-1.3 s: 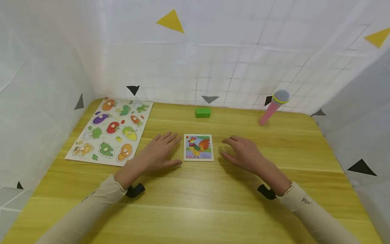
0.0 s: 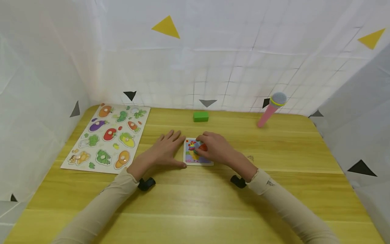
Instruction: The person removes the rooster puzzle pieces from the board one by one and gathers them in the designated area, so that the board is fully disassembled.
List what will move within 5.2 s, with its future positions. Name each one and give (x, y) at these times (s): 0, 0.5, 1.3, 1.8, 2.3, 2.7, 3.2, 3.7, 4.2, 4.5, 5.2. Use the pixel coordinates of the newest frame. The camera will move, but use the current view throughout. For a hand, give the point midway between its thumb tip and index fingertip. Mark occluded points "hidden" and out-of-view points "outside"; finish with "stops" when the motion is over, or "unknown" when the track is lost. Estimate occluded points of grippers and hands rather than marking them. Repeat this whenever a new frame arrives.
rooster head jigsaw piece: (190, 144) (190, 144) (190, 144) (190, 144) (190, 144) (193, 140) (193, 139) (196, 138) (206, 135) (215, 136) (224, 141)
right hand: (200, 146) (197, 143) (196, 142) (197, 142) (196, 142) (197, 142) (196, 141) (201, 141) (210, 140) (219, 138) (230, 142)

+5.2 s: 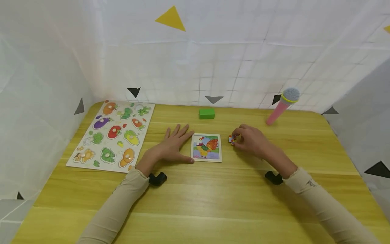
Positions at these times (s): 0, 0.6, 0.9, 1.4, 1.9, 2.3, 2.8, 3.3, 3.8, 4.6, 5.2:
right hand: (238, 141) (238, 141) (236, 136) (219, 138) (206, 139) stops

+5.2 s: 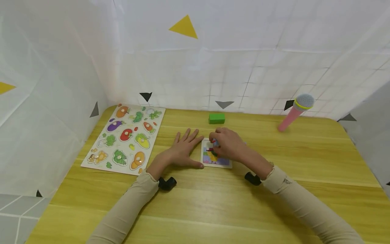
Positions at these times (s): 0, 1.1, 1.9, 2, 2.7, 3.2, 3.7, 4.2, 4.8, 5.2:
blue jigsaw piece: (216, 143) (238, 143) (257, 145) stops
right hand: (216, 145) (237, 145) (256, 147) (257, 147) (256, 150) (256, 149) (255, 147) (248, 145) (240, 143) (238, 143)

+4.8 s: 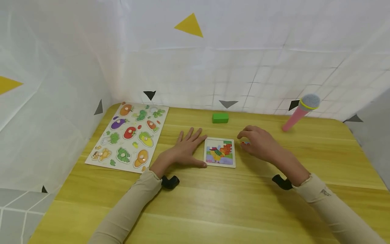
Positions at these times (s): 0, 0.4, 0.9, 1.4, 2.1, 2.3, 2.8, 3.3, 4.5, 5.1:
green and red jigsaw piece: (228, 145) (228, 145) (228, 145) (228, 145) (228, 145) (228, 145) (227, 145) (227, 145) (232, 143) (243, 139)
right hand: (244, 143) (242, 143) (238, 145) (232, 147) (227, 149) (227, 150) (227, 150) (228, 149) (232, 144) (242, 139)

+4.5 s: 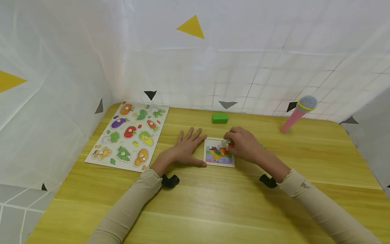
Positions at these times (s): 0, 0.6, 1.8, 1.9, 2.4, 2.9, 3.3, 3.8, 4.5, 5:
green and red jigsaw piece: (231, 143) (242, 139) (264, 142) (266, 142) (273, 145) (275, 146) (274, 148) (272, 148) (272, 148) hidden
right hand: (231, 144) (241, 140) (263, 143) (265, 144) (272, 147) (274, 149) (273, 150) (273, 150) (269, 148) (260, 146)

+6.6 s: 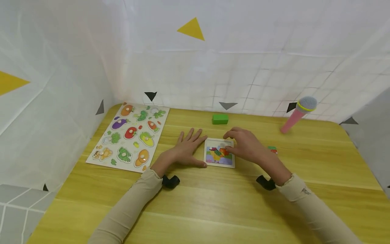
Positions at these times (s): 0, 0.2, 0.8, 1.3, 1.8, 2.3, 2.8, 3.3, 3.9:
right hand: (229, 145) (224, 146) (217, 149) (213, 150) (211, 153) stops

